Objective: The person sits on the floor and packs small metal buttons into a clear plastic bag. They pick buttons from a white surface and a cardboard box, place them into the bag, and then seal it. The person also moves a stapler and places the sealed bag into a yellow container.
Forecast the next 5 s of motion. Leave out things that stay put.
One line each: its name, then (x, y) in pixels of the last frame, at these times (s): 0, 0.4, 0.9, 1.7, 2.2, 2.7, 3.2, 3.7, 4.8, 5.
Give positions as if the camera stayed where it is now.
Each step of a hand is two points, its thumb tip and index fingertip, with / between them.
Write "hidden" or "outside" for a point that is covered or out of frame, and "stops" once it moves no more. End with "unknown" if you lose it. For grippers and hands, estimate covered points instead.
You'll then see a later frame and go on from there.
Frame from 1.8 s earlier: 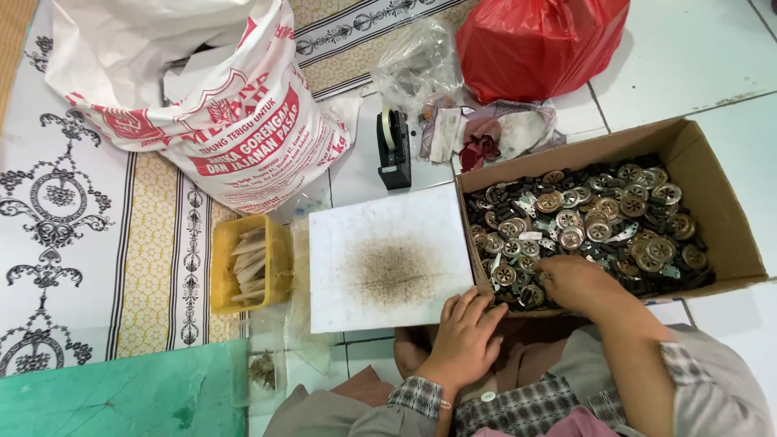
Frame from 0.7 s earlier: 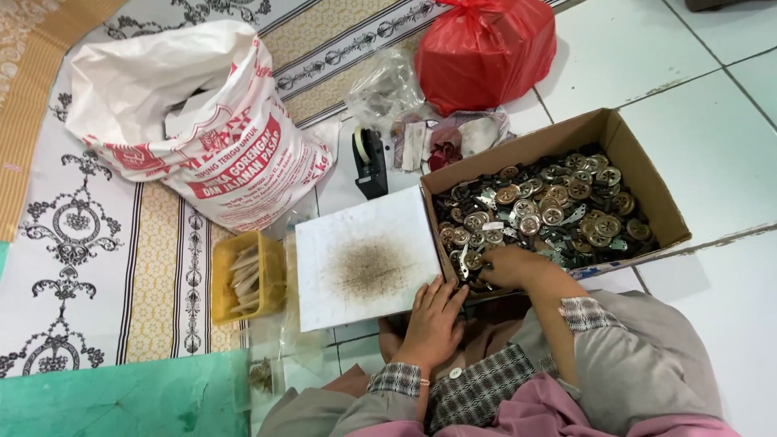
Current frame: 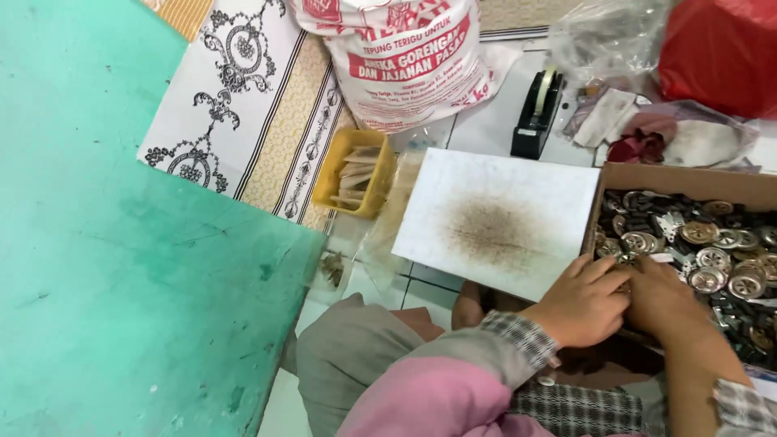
round silver metal button: hidden hidden hidden hidden hidden (507, 280) (499, 264) (507, 247) stops
left hand: (621, 313)/(622, 300) (605, 282)/(596, 268) (602, 280)/(608, 273) (601, 276)/(586, 269) (525, 310)/(532, 299) (493, 298)/(497, 273) (487, 287)/(491, 264) (564, 297)/(570, 270) (599, 291)/(606, 272) (526, 290)/(535, 267)
right hand: (625, 300)/(614, 271) (615, 282)/(609, 267) (683, 285)/(677, 282) (618, 252)/(610, 247) (614, 269)/(617, 261) (522, 274)/(518, 273) (501, 286)/(500, 272) (663, 265)/(664, 242) (639, 250)/(635, 240) (578, 267)/(576, 252)

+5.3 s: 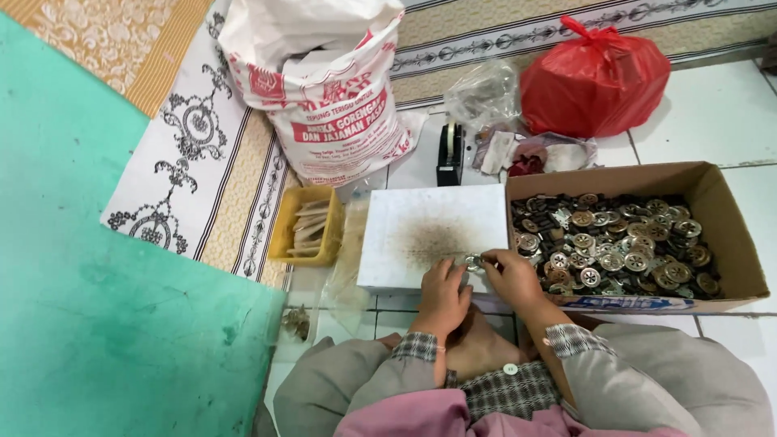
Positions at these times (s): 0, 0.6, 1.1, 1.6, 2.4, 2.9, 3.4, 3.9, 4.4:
left hand: (470, 285)/(466, 265) (467, 277)/(464, 257) (542, 278)/(543, 263) (562, 271)/(543, 269) (466, 257)/(470, 242) (468, 263)/(469, 245) (546, 260)/(551, 249) (566, 269)/(560, 264) (564, 281)/(565, 275)
right hand: (487, 263)/(483, 254) (473, 257)/(474, 249) (570, 259)/(565, 253) (560, 245)/(547, 242) (487, 250)/(484, 240) (480, 251)/(480, 243) (608, 247)/(600, 240) (574, 254)/(568, 257) (589, 241)/(583, 244)

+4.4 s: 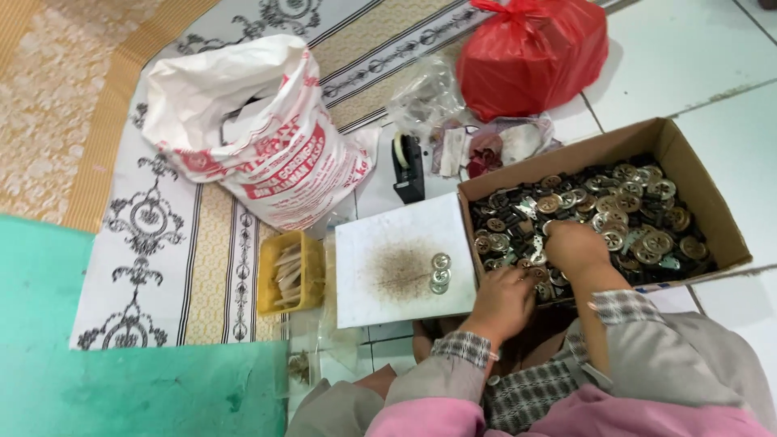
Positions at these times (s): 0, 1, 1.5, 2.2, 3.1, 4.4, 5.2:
left hand: (534, 292)/(535, 285) (443, 289)/(443, 273) (444, 290)/(443, 272) (526, 314)/(522, 289) (522, 319)/(526, 288) (448, 295)/(440, 272) (546, 282)/(543, 260)
right hand: (557, 239)/(554, 240) (461, 273)/(455, 265) (452, 270)/(449, 267) (565, 264)/(560, 248) (551, 263)/(553, 260) (455, 272)/(452, 262) (591, 246)/(583, 229)

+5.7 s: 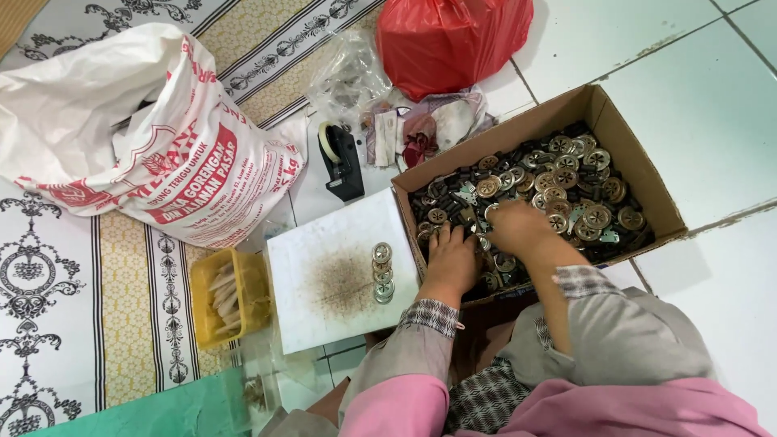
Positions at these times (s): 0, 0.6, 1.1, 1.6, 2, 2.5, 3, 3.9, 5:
round silver metal button: hidden (483, 226) (452, 286) (431, 316) (372, 319) (365, 296) stops
left hand: (480, 256)/(472, 238) (481, 251)/(482, 243) (446, 296)/(445, 285) (406, 364)/(408, 353) (410, 378)/(411, 371) (417, 382)/(419, 369) (465, 301)/(462, 283) (474, 274)/(470, 275) (398, 347)/(385, 326)
right hand: (494, 231)/(495, 223) (503, 239)/(496, 237) (467, 294)/(464, 282) (446, 317)/(440, 308) (381, 320)/(377, 308) (382, 311)/(375, 297) (506, 275)/(500, 265) (493, 225)/(492, 223) (515, 211)/(514, 193)

